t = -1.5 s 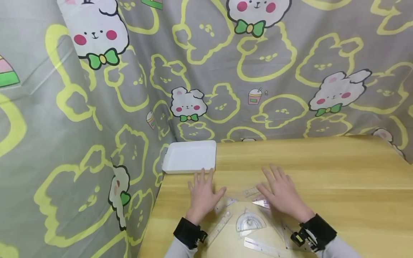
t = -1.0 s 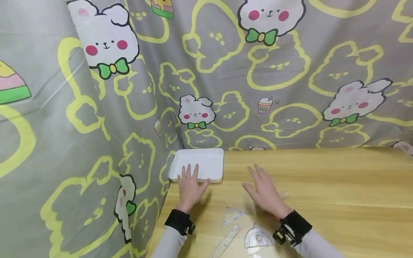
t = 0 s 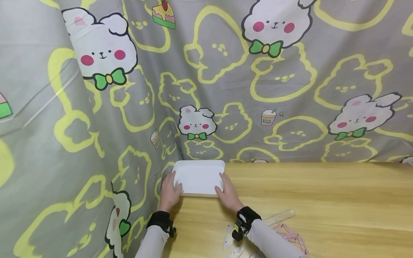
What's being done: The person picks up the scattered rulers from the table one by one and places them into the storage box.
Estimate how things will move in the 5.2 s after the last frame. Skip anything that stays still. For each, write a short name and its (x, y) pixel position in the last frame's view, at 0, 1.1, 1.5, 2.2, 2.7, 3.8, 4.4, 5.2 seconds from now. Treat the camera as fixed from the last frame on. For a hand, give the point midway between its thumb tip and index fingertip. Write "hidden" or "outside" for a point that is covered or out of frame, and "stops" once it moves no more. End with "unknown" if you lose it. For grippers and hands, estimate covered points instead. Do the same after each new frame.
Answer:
white storage tray: (199, 178) (206, 177) (212, 177) (230, 177) (241, 178) (259, 181) (263, 181) (263, 181)
left hand: (181, 178) (181, 183) (189, 182) (207, 184) (217, 185) (235, 187) (251, 192) (274, 226)
right hand: (223, 180) (236, 180) (244, 180) (264, 181) (275, 181) (297, 185) (301, 192) (292, 223)

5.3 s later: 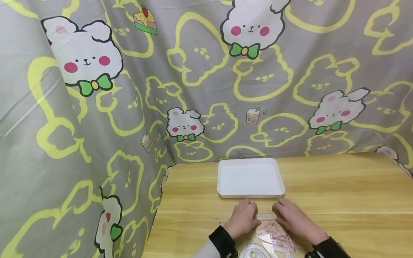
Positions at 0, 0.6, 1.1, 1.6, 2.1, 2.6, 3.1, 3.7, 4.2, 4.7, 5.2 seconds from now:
clear straight ruler: (266, 216) (268, 219) (266, 213) (263, 194) (260, 186) (261, 190) (261, 192) stops
clear protractor: (255, 252) (255, 252) (255, 252) (255, 252) (255, 252) (255, 252) (255, 252) (255, 252) (255, 252) (255, 242) (255, 244)
left hand: (262, 221) (265, 222) (263, 213) (261, 194) (257, 186) (258, 190) (258, 192) (255, 194) (263, 239) (259, 243) (259, 247)
right hand: (279, 217) (280, 221) (278, 213) (276, 195) (274, 187) (275, 189) (275, 191) (263, 201) (259, 240) (258, 241) (264, 246)

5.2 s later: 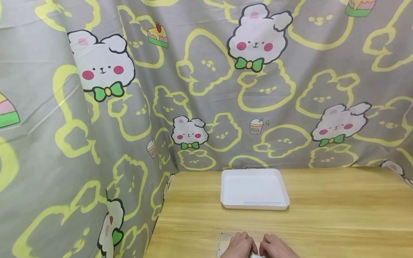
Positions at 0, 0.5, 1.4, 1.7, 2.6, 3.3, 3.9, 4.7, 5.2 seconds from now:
clear protractor: (257, 255) (260, 255) (255, 222) (253, 203) (265, 192) (268, 196) stops
left hand: outside outside (258, 222) (253, 204) (263, 189) (269, 192) (269, 192) (251, 197) (235, 227)
right hand: (266, 257) outside (267, 224) (265, 206) (276, 189) (279, 191) (279, 192) (265, 206) (246, 224)

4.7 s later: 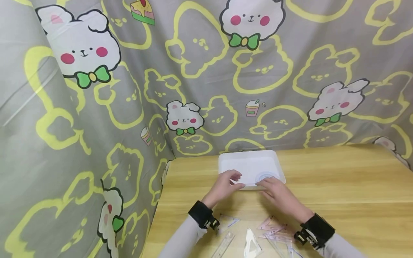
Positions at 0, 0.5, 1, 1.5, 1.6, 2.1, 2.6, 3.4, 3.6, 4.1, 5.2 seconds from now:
clear blue-marked set square: (226, 222) (226, 222) (226, 220) (226, 220) (226, 220) (230, 211) (234, 192) (243, 175) (244, 175) (243, 176) (241, 178)
left hand: (248, 181) (233, 210) (231, 222) (231, 224) (231, 224) (231, 209) (234, 191) (243, 173) (243, 173) (243, 174) (234, 180)
right hand: (262, 189) (244, 207) (234, 223) (232, 224) (231, 224) (238, 214) (247, 196) (254, 177) (253, 178) (253, 177) (255, 189)

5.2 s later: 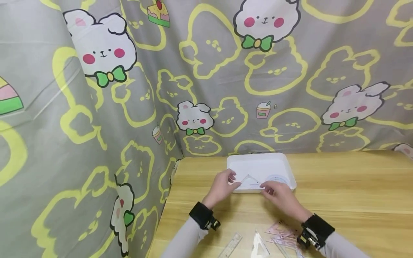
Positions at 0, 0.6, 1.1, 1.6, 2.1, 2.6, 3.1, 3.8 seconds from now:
clear straight ruler: (230, 246) (230, 246) (230, 248) (230, 248) (241, 222) (253, 191) (255, 181) (251, 187)
left hand: (243, 181) (230, 247) unknown
right hand: (264, 192) (235, 237) (236, 248) (240, 246) (251, 221) (265, 193) (266, 181) (263, 188)

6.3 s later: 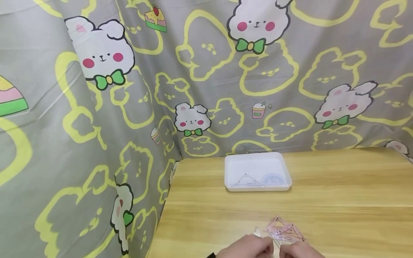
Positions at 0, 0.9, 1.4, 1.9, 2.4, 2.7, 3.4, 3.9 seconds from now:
clear straight ruler: (276, 250) (267, 180) (263, 183) stops
clear narrow set square: (258, 233) (258, 233) (258, 233) (258, 233) (258, 233) (258, 233) (256, 238) (251, 220)
left hand: outside (266, 178) (261, 183) (262, 181) (259, 210) (262, 239) (262, 247) (251, 218)
right hand: outside (279, 179) (274, 183) (275, 181) (263, 206) (261, 236) (262, 248) (260, 219)

